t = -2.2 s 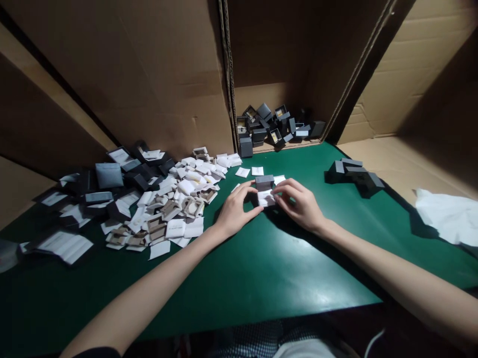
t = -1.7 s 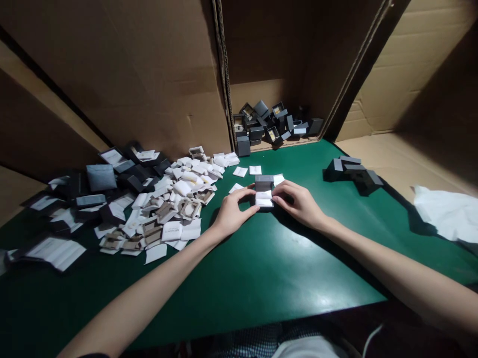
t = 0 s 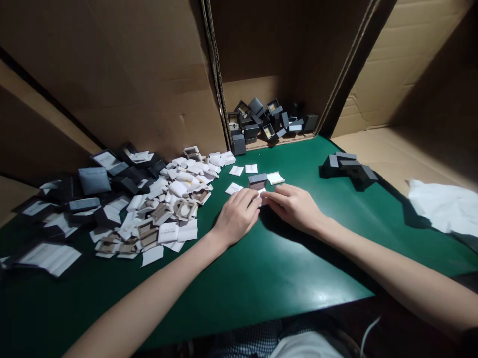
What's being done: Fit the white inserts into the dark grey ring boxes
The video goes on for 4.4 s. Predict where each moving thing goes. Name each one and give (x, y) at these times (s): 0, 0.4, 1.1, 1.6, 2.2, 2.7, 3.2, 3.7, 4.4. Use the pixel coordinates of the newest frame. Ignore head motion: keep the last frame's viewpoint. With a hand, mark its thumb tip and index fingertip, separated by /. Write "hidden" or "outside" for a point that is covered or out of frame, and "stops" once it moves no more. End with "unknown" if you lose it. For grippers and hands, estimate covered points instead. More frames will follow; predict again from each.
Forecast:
dark grey ring box: (258, 183) (260, 182) (267, 188) (266, 190) (252, 195) (250, 195) (255, 192) (266, 202) (255, 198)
white ring cushion insert: (261, 194) (264, 195) (266, 202) (267, 206) (261, 200) (256, 205) (260, 203) (266, 216) (257, 208)
left hand: (257, 209)/(264, 202) (258, 209)/(266, 202) (264, 219)/(268, 214) (265, 220)/(267, 211) (244, 209)/(257, 200) (238, 209)/(256, 199) (252, 206)/(260, 195) (261, 221)/(269, 216) (248, 211)/(264, 207)
right hand: (269, 200)/(263, 197) (272, 194)/(264, 192) (275, 198)/(270, 199) (273, 200)/(268, 201) (280, 188)/(275, 188) (265, 169)/(261, 172) (260, 177)/(255, 184) (251, 189)/(250, 187) (282, 154)/(280, 151)

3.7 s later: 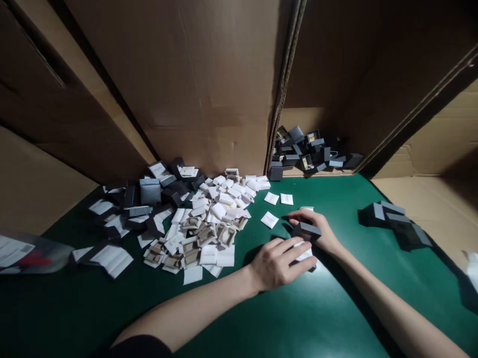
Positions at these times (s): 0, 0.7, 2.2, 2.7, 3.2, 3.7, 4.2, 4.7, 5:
dark grey ring box: (306, 240) (296, 233) (303, 249) (303, 249) (303, 249) (303, 249) (303, 249) (303, 249) (304, 240)
white ring cushion insert: (303, 252) (294, 241) (300, 256) (300, 256) (300, 256) (300, 256) (300, 256) (300, 256) (299, 249)
white square lid insert: hidden hidden hidden hidden hidden hidden hidden (320, 211) (324, 202)
left hand: (306, 263)/(314, 260) (290, 247)/(306, 246) (309, 187)/(309, 187) (240, 176)/(249, 172) (229, 198)/(228, 181) (221, 192)/(223, 184) (236, 183)/(235, 186) (323, 220)/(324, 201) (306, 232)/(304, 226)
right hand: (292, 222)/(289, 217) (327, 192)/(325, 188) (341, 188)/(340, 180) (336, 189)/(336, 183) (334, 191)/(334, 185) (331, 191)/(332, 186) (329, 193)/(332, 188) (330, 216)/(327, 201) (331, 206)/(331, 195)

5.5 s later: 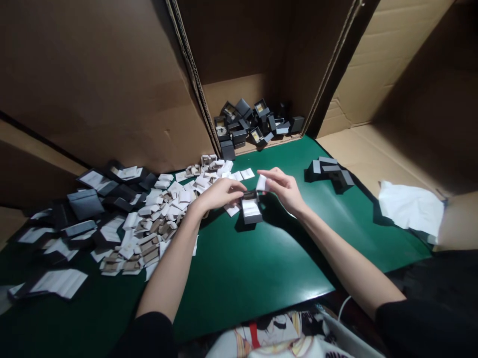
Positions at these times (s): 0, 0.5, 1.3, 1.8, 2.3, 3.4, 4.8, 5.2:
dark grey ring box: (250, 207) (252, 206) (254, 204) (253, 196) (249, 190) stops
white ring cushion insert: (251, 209) (252, 208) (255, 207) (254, 205) (251, 199) stops
white square lid insert: (261, 183) (249, 198) (251, 195) hidden hidden hidden hidden hidden
left hand: (245, 195)/(248, 194) (245, 193)/(249, 193) (246, 195)/(250, 191) (248, 191)/(255, 184) (242, 188)/(248, 182) (241, 188)/(248, 178) (246, 182)/(250, 174) (249, 185)/(252, 179)
right hand: (267, 180)/(260, 173) (253, 197)/(246, 197) (255, 193)/(250, 189) (258, 194)/(255, 190) (255, 195)/(251, 193) (255, 196)/(251, 191) (254, 206)/(252, 185) (253, 207)/(251, 186)

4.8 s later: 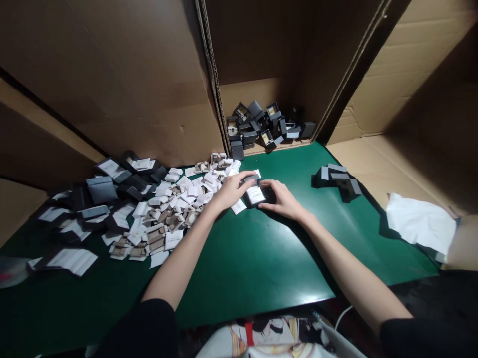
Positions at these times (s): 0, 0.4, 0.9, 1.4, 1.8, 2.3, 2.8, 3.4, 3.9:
dark grey ring box: (255, 192) (255, 192) (255, 192) (257, 180) (269, 174) (256, 179) (108, 193) hidden hidden
white ring cushion insert: (255, 195) (256, 197) (255, 196) (259, 186) (268, 177) (255, 186) (117, 200) hidden hidden
white square lid insert: hidden hidden hidden hidden (270, 167) (257, 173) hidden hidden hidden
dark grey ring box: (332, 175) (332, 175) (332, 175) (332, 175) (332, 175) (332, 175) (332, 175) (332, 175) (312, 174)
left hand: (253, 181)/(258, 174) (256, 185)/(259, 179) (254, 182)/(259, 177) (256, 182)/(242, 160) (249, 216)/(259, 200) (255, 241)/(260, 237) (258, 245)/(263, 240) (254, 242)/(260, 238) (238, 219)/(246, 212)
right hand: (258, 206)/(259, 185) (257, 207)/(258, 186) (257, 207)/(257, 183) (260, 197)/(268, 170) (269, 186)/(280, 165) (261, 191)/(264, 184) (128, 207)/(123, 193) (268, 176)/(265, 166) (282, 185)/(285, 171)

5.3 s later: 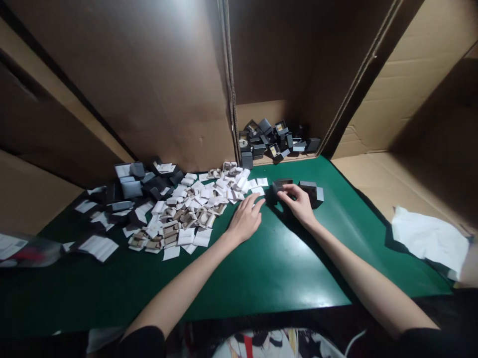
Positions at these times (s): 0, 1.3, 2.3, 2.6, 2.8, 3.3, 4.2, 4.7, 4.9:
dark grey ring box: (282, 190) (270, 187) (273, 192) (274, 192) (274, 193) stops
left hand: (258, 212)/(267, 201) (271, 204)/(274, 204) (270, 208)/(265, 180) (271, 209)/(267, 182) (272, 210)/(268, 182) (273, 210)/(269, 183) stops
right hand: (280, 192)/(280, 190) (281, 194)/(279, 190) (283, 196)/(282, 194) (285, 196)/(282, 196) (285, 196)/(282, 196) (286, 197)/(282, 196) (281, 202)/(275, 198) (285, 202)/(276, 201) (285, 200)/(277, 199)

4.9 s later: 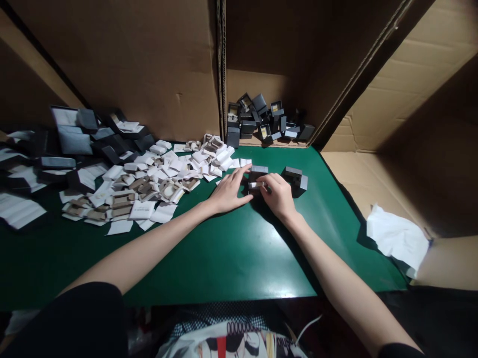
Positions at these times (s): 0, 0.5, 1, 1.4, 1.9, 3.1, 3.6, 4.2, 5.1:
left hand: (252, 196)/(254, 165) (253, 197)/(251, 164) (253, 198)/(252, 164) (252, 198)/(253, 165) (251, 198)/(252, 166) (250, 197)/(254, 187) (250, 196)/(253, 188) (248, 195)/(250, 191) (249, 196)/(250, 186)
right hand: (264, 186)/(256, 184) (267, 188)/(257, 185) (268, 189)/(258, 185) (265, 184)/(257, 181) (267, 190)/(253, 191) (268, 194)/(251, 189) stops

